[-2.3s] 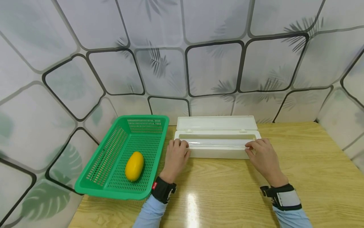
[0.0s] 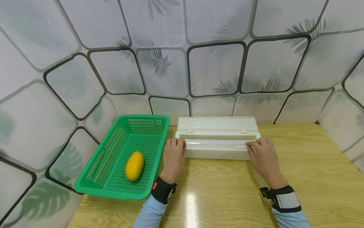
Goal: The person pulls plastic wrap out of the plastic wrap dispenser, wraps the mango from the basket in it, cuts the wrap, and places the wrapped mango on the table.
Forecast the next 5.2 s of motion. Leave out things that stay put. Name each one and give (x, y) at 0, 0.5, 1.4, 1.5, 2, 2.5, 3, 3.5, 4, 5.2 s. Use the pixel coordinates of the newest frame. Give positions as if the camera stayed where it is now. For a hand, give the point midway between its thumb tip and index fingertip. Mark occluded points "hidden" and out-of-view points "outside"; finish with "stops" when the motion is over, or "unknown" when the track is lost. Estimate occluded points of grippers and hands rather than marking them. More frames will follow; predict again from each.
right hand: (247, 147) (248, 146) (248, 145) (248, 145) (248, 146) (249, 146) (250, 144) (252, 144) stops

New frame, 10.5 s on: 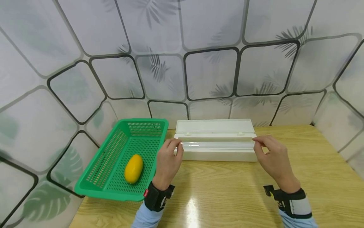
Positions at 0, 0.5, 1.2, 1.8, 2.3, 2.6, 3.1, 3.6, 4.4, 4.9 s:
right hand: (254, 142) (255, 142) (256, 142) (258, 140) (259, 141) (259, 140) (259, 140) (261, 139) (264, 137) (267, 139)

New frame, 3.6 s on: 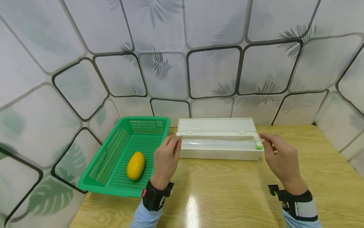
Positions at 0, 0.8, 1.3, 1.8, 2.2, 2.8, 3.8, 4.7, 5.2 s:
clear plastic wrap: (220, 141) (220, 140) (220, 140) (220, 141) (221, 141) (221, 142) (221, 147) (221, 160) (220, 166)
left hand: (182, 140) (181, 139) (181, 139) (181, 139) (181, 139) (180, 140) (179, 154) (180, 174) (182, 182)
right hand: (263, 138) (266, 136) (269, 137) (271, 138) (272, 139) (272, 138) (275, 153) (271, 179) (263, 186)

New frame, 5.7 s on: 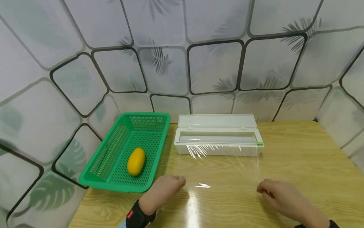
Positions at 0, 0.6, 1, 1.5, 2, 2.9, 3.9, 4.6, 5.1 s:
left hand: (179, 186) (181, 189) (182, 191) (184, 192) (184, 192) (185, 190) (190, 170) (165, 155) (166, 159)
right hand: (257, 193) (254, 197) (254, 201) (254, 201) (254, 203) (253, 199) (229, 165) (233, 167) (234, 167)

